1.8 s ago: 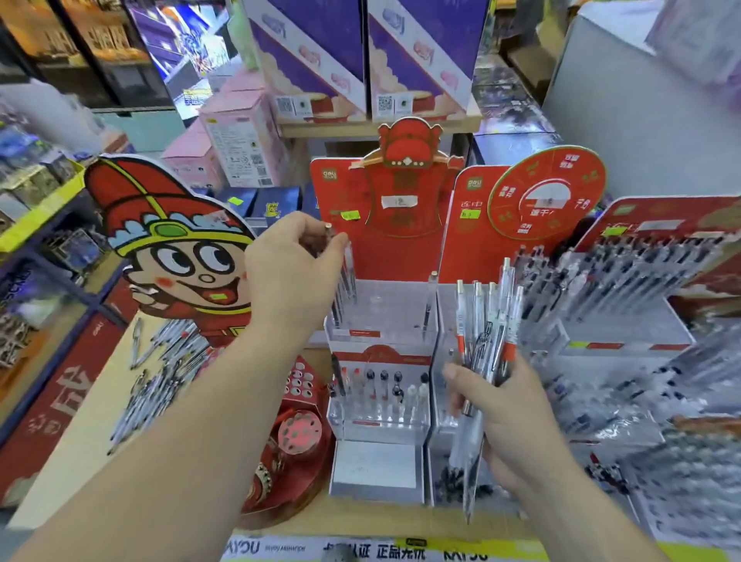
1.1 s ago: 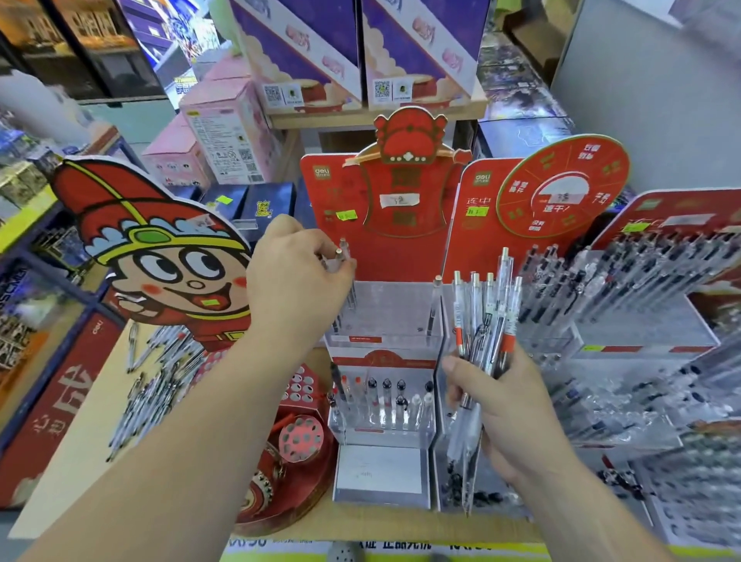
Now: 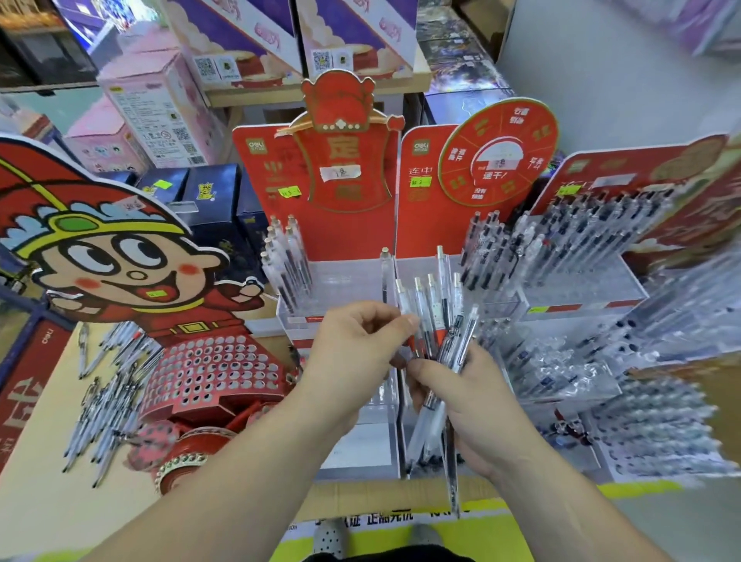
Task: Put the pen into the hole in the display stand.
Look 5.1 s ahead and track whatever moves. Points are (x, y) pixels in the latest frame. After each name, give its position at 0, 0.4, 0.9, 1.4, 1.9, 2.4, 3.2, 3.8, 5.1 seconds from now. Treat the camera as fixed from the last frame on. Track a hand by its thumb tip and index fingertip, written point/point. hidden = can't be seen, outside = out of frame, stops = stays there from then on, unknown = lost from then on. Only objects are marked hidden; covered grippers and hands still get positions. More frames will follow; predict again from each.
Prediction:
bunch of pens: (441, 362) (449, 369) (445, 357) (428, 362) (422, 360) (421, 359) (430, 373) (440, 387) (434, 375)
clear pen with orange band: (412, 327) (401, 340) (288, 251) (283, 256) (283, 259) (282, 265) hidden hidden hidden
clear pen with orange band: hidden hidden hidden hidden hidden hidden (397, 347) (379, 340) (280, 268)
left hand: (413, 316)/(413, 329) (405, 315)/(394, 345) (283, 226)/(270, 198) (284, 233)/(279, 214) (284, 238)/(282, 215) (293, 261)/(281, 230) (394, 319)/(387, 338) (360, 306)/(375, 306) (275, 240)/(281, 224)
right hand: (407, 362)/(404, 347) (422, 359)/(413, 375) (416, 356)/(418, 386) (403, 356)/(396, 383) (399, 354)/(389, 381) (398, 352)/(388, 373) (402, 367)/(387, 364) (406, 379)/(395, 382) (402, 361)/(399, 376)

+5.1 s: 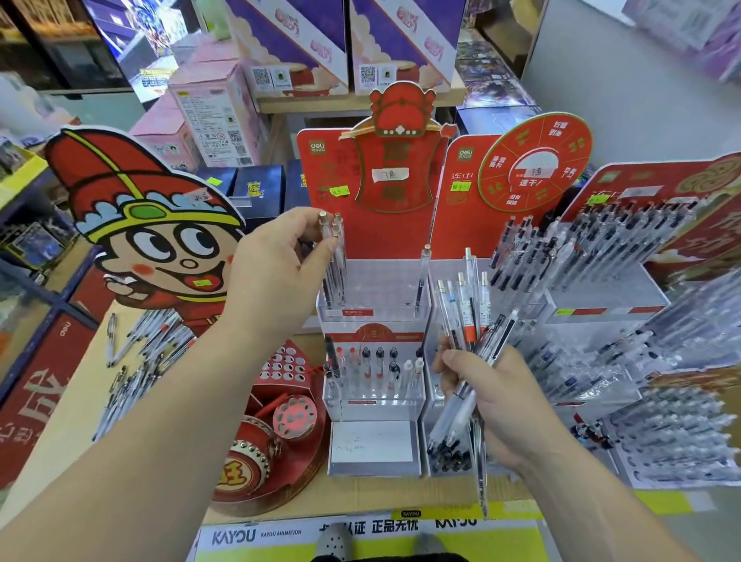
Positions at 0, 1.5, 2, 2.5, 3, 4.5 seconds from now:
bunch of pens: (472, 365) (470, 362) (473, 366) (509, 376) (487, 366) (482, 363)
clear pen with orange band: hidden hidden (444, 326) (437, 317) (361, 237) (353, 247)
left hand: (330, 234)/(335, 220) (336, 256)/(329, 242) (453, 312)/(440, 337) (426, 297)/(433, 275) (344, 207)/(351, 209) (361, 204)/(352, 213)
right hand: (444, 350)/(436, 367) (438, 354)/(435, 360) (434, 354)/(427, 345) (473, 362)/(468, 354) (456, 351)/(446, 343) (446, 349)/(442, 343)

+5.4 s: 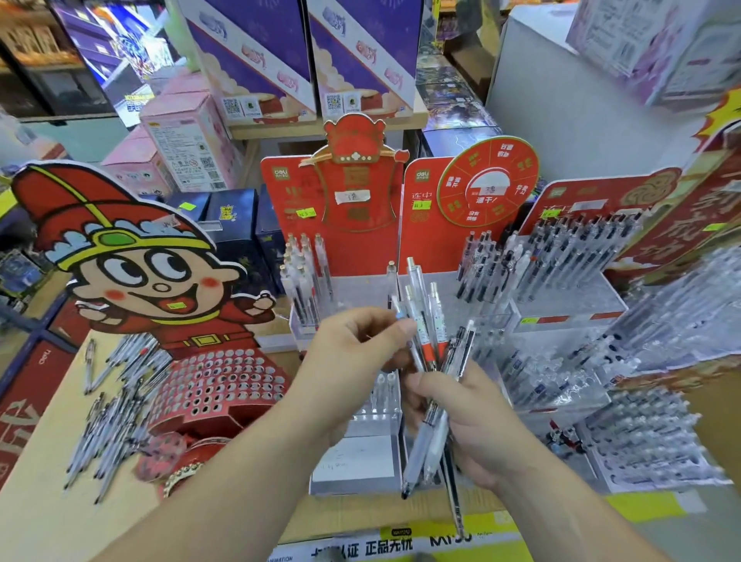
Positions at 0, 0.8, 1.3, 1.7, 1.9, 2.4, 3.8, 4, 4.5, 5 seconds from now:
bunch of pens: (440, 382) (530, 412) (636, 446) outside outside outside outside outside outside outside
clear pen with white grip: (409, 342) (477, 368) (558, 378) (740, 409) outside outside (684, 425) (695, 424) hidden hidden
left hand: (408, 324)/(406, 342) (472, 334)/(484, 331) (557, 335)/(545, 309) (726, 365)/(731, 353) outside outside (698, 433)/(683, 418) (719, 434)/(697, 420) outside outside
right hand: (407, 382)/(394, 378) (502, 393)/(484, 393) (591, 419)/(597, 429) outside outside outside outside outside outside outside

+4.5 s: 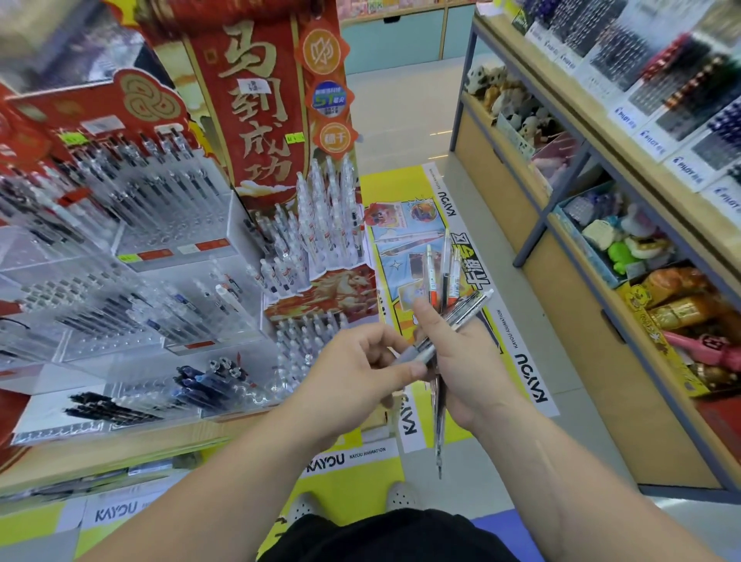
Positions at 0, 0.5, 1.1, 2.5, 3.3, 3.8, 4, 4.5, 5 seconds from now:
bunch of pens: (442, 342) (406, 334) (16, 417) outside outside outside outside outside outside
clear pen with grey grip: (415, 353) (365, 339) outside outside outside outside outside hidden hidden
clear pen with white grip: (452, 324) (412, 333) (30, 416) outside outside outside outside outside outside
left hand: (418, 366)/(408, 361) (345, 360)/(349, 364) (4, 453)/(18, 418) outside outside outside outside outside outside
right hand: (414, 299)/(423, 330) (372, 304)/(388, 330) outside outside outside outside outside outside outside

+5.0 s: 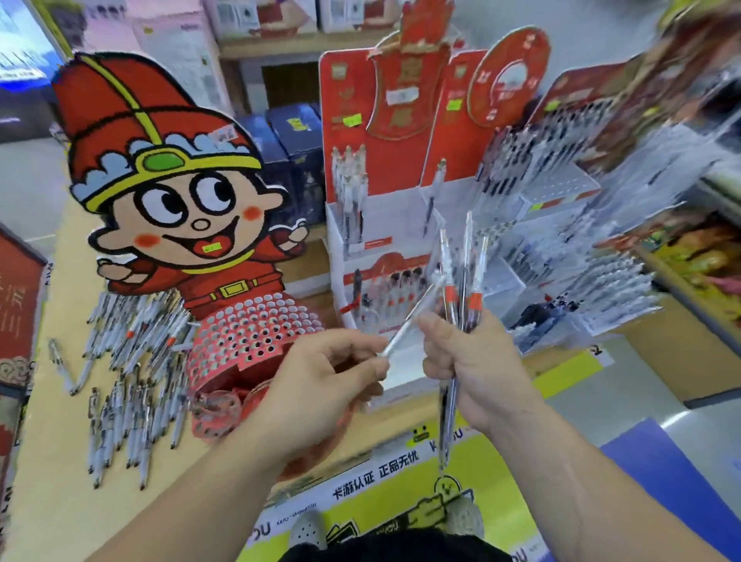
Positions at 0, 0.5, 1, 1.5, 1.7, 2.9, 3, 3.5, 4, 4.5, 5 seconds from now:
bunch of pens: (456, 336) (683, 308) outside (725, 252) (737, 254) (737, 272) (737, 273) (740, 274) (720, 285) outside outside
clear pen with white grip: (408, 324) (624, 316) (694, 274) (701, 239) (692, 244) (665, 275) (666, 274) (647, 285) hidden hidden hidden
clear pen with orange band: (449, 295) (663, 277) (722, 241) (705, 233) (716, 237) (715, 259) (715, 260) (718, 262) (699, 272) outside (725, 217)
left hand: (381, 365)/(387, 354) (628, 358)/(619, 344) (704, 247)/(706, 236) (693, 214)/(698, 217) (675, 228)/(686, 221) (671, 268)/(652, 268) (673, 267)/(651, 269) (658, 285)/(644, 281) (644, 291)/(638, 285) (729, 233)/outside (701, 207)/(716, 208)
right hand: (413, 318)/(436, 324) (647, 291)/(657, 303) (698, 252)/(738, 258) (707, 238)/(692, 249) (714, 242)/(702, 250) (717, 265)/(701, 269) (716, 266)/(702, 270) (718, 267)/(706, 272) (702, 275)/(688, 283) outside/(740, 261) (735, 231)/outside

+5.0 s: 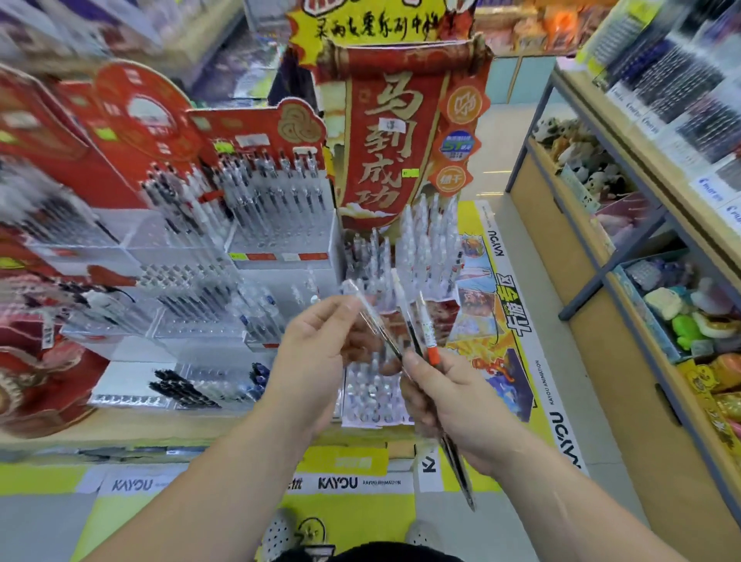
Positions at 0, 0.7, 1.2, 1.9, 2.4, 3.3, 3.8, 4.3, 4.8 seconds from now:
bunch of pens: (433, 382) (134, 309) (103, 279) (92, 286) (86, 289) (71, 274) (81, 275) (84, 278) (77, 277)
clear pen with orange band: (380, 328) outside outside outside (6, 177) (23, 187) stops
left hand: (357, 305)/(372, 312) outside outside (3, 156)/outside (11, 158)/(8, 145) (5, 168)/(11, 177) (11, 160)/outside (4, 154)/outside (23, 163)/(33, 159)
right hand: (403, 353)/(388, 377) (112, 284)/(117, 305) (92, 254)/(77, 272) (90, 260)/(69, 271) (86, 263)/(63, 276) (63, 247)/(53, 263) (67, 249)/(67, 266) (74, 251)/(65, 266) (67, 250)/(61, 266)

